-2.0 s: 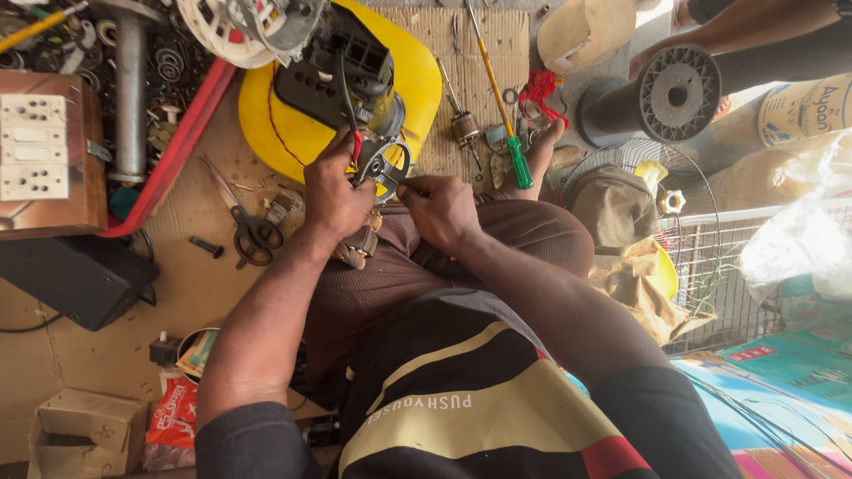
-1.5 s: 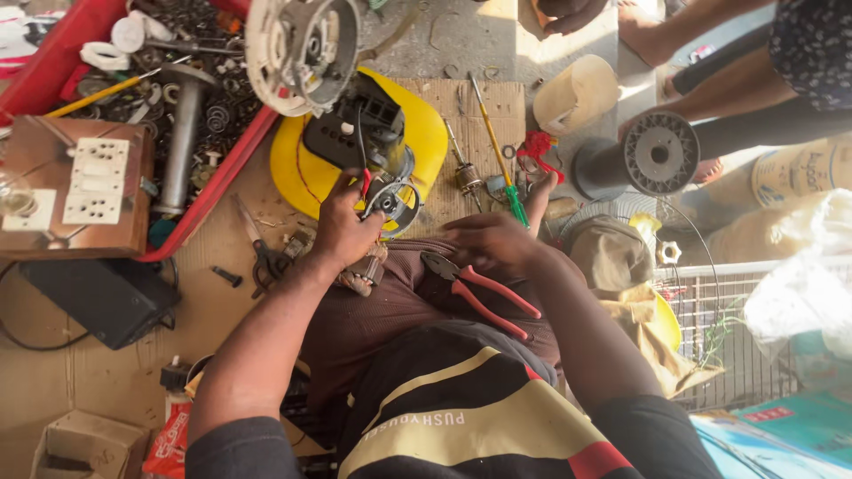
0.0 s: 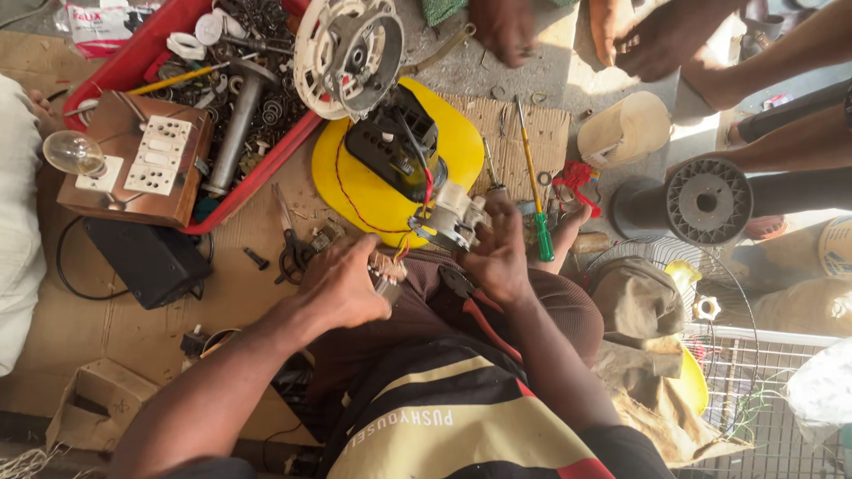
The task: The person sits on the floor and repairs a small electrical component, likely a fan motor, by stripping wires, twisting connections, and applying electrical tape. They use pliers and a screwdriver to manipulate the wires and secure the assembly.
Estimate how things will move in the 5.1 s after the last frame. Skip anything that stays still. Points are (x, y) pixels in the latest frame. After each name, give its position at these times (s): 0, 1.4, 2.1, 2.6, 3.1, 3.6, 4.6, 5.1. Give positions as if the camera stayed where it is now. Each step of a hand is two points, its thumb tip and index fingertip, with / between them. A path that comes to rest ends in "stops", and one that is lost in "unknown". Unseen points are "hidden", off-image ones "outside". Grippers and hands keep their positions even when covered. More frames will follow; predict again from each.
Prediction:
motor stator with copper windings: (385, 274) (433, 146) (436, 109) (423, 96) (417, 88) (415, 86) (420, 71) (421, 72)
metal motor end bracket with white gearbox: (450, 218) (419, 224) (457, 210) (460, 205) (453, 205) (444, 205) (457, 191) (457, 191)
left hand: (382, 308)/(369, 236) (404, 169)/(451, 30) (376, 5)/(378, 11) outside/(399, 8) outside/(393, 3) outside outside outside
right hand: (463, 257)/(491, 198) (416, 211)/(436, 95) (468, 121)/(464, 90) (441, 116)/(463, 69) (448, 90)/(453, 65) (450, 86)/(454, 57) (455, 49)/(440, 51) (451, 45)/(437, 43)

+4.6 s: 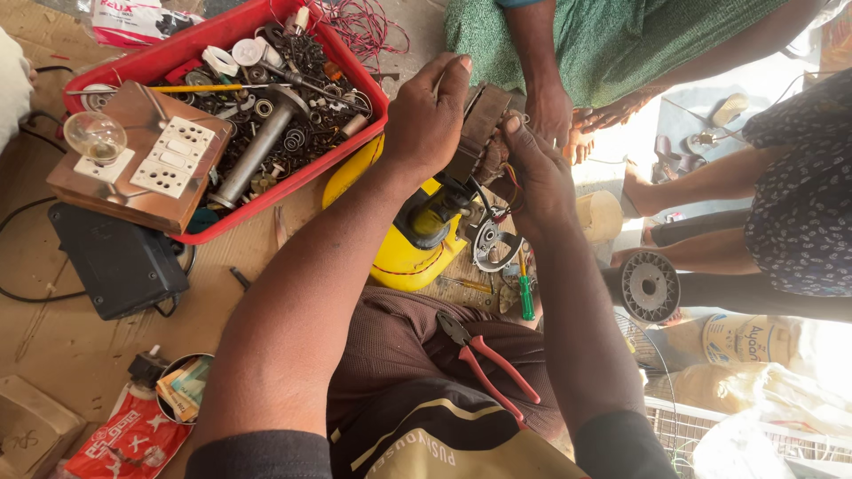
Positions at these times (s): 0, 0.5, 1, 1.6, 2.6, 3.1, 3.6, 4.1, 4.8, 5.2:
motor stator with copper windings: (479, 136) (481, 137) (483, 136) (483, 138) (476, 152) (466, 154) hidden hidden (442, 175) (464, 158)
motor rotor with steel shaft: hidden hidden hidden hidden (504, 252) (499, 256) (565, 284) (500, 224) (512, 196) (493, 182)
metal motor end bracket with white gearbox: (495, 243) (496, 243) (499, 242) (500, 244) (477, 230) (463, 222) (430, 245) (416, 254) (448, 253) (456, 249)
left hand: (465, 62)/(469, 63) (466, 61)/(470, 66) (465, 61)/(468, 61) (470, 63)/(467, 61) (495, 122)/(484, 90) (477, 129)/(466, 108) (373, 242)/(355, 227) (341, 269)/(318, 256) (395, 210)/(366, 188) (491, 117)/(458, 82)
right hand: (517, 125)/(495, 123) (516, 121)/(495, 115) (512, 122)/(492, 118) (514, 123)/(491, 117) (511, 234)/(524, 234) (500, 262)/(505, 261) (574, 306)/(580, 265) (488, 252)/(523, 213) (494, 209)/(523, 175) (501, 194)/(510, 169)

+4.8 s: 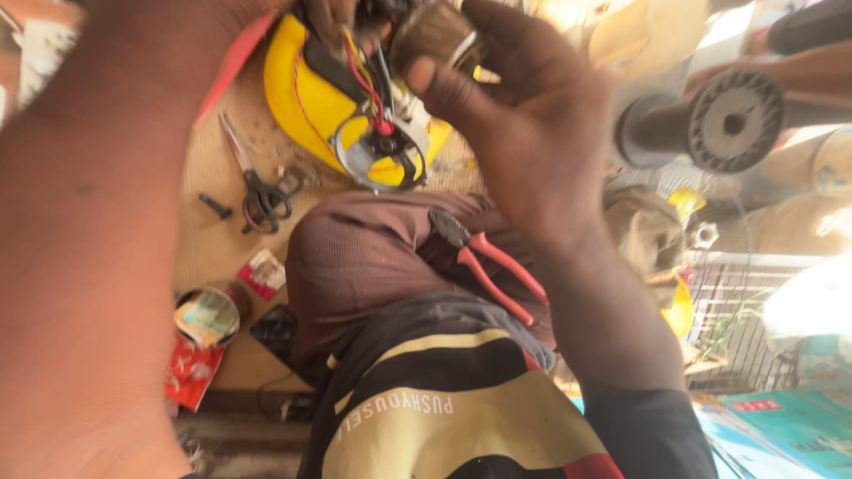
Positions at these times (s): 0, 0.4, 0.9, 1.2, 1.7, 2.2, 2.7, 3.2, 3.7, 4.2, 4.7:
motor stator with copper windings: (339, 20) outside outside outside outside outside outside outside outside outside outside
motor rotor with steel shaft: (437, 40) (412, 16) (409, 12) (410, 20) (389, 18) (383, 3) (382, 0) (372, 4) outside outside outside
metal motor end bracket with white gearbox: (382, 149) (387, 144) (386, 144) (378, 146) (355, 146) (361, 134) (353, 142) (349, 147) (350, 139) (354, 136) (371, 141)
left hand: (274, 104)/(226, 74) outside outside outside outside outside outside outside outside outside outside
right hand: (406, 74)/outside (420, 40)/outside (395, 49)/outside (386, 62)/outside (359, 58)/outside (355, 39)/outside (348, 36)/outside (340, 26)/outside (340, 17)/outside (345, 5)/outside outside

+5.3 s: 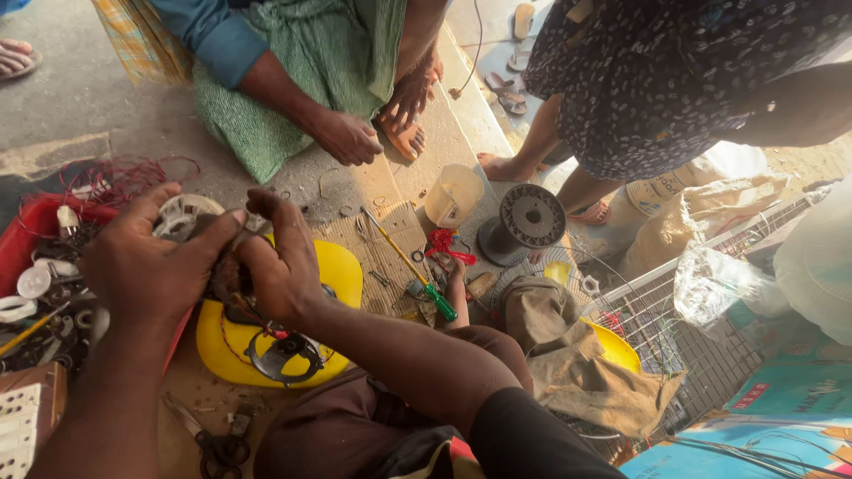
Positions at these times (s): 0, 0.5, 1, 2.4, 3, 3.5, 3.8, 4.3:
motor stator with copper windings: (233, 275) (241, 266) (247, 258) (254, 254) (248, 260) (254, 252) (242, 261) (245, 256)
motor rotor with steel shaft: (257, 264) (256, 264) (260, 260) (270, 255) (267, 257) (274, 252) (257, 257) (260, 253)
right hand: (248, 240)/(259, 191) (294, 241)/(301, 261) (268, 268)/(269, 261) (291, 248)/(299, 279) (277, 266)/(273, 247) (298, 240)/(307, 274) (281, 262)/(280, 255) (279, 245)/(289, 280)

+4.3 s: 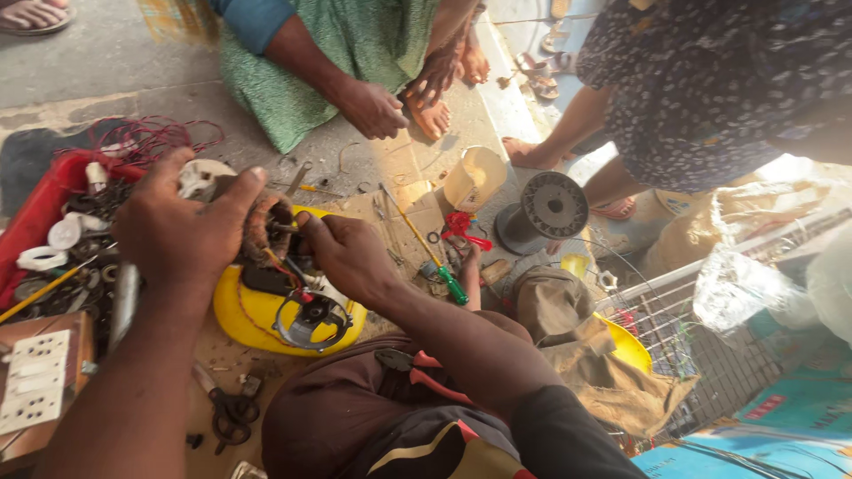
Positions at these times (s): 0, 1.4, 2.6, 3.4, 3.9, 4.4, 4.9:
right hand: (303, 218)/(308, 255) (310, 224)/(316, 255) (309, 226)/(316, 260) (336, 234)/(327, 255) (300, 231)/(316, 256) (341, 232)/(350, 270) (283, 225)/(295, 223)

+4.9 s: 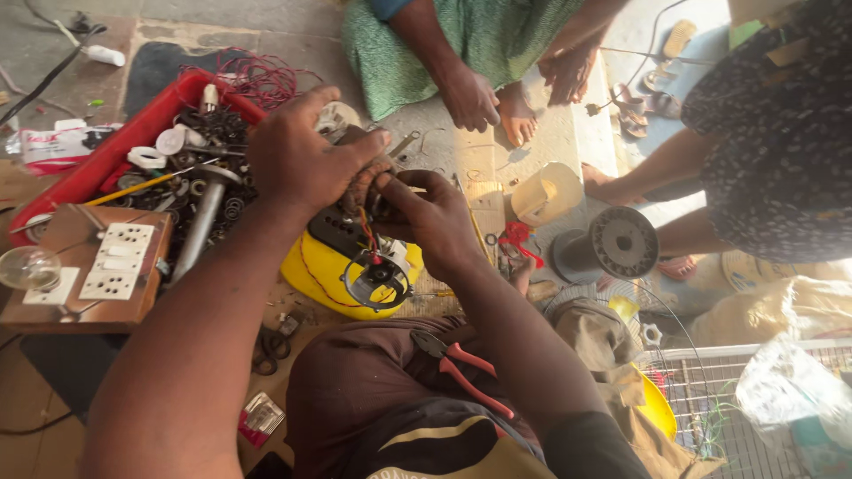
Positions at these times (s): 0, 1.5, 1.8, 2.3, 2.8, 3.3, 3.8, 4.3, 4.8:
motor stator with copper windings: (366, 184) (350, 205) (355, 190) (365, 182) (309, 277) (317, 289) (343, 289) (343, 292) (335, 298)
motor rotor with steel shaft: (385, 194) (501, 301) (504, 297) (511, 295) (509, 285) (511, 292) (517, 304) (512, 303) (474, 310)
metal motor end bracket with white gearbox: (378, 278) (374, 293) (370, 272) (372, 276) (366, 267) (363, 267) (378, 278) (345, 274) (339, 277)
left hand: (384, 137)/(332, 87) (368, 145)/(335, 147) (398, 150)/(366, 152) (379, 165)/(361, 174) (279, 275)/(296, 251) (289, 276)/(325, 272) (311, 281)/(346, 271) (307, 290)/(357, 286) (427, 319)/(430, 307)
right hand: (391, 183)/(395, 185) (524, 306)/(508, 284) (531, 304)/(513, 287) (539, 297)/(515, 280) (536, 291)/(513, 277) (536, 296)/(513, 283) (546, 308)/(516, 299) (542, 303)/(503, 296) (499, 322)/(476, 292)

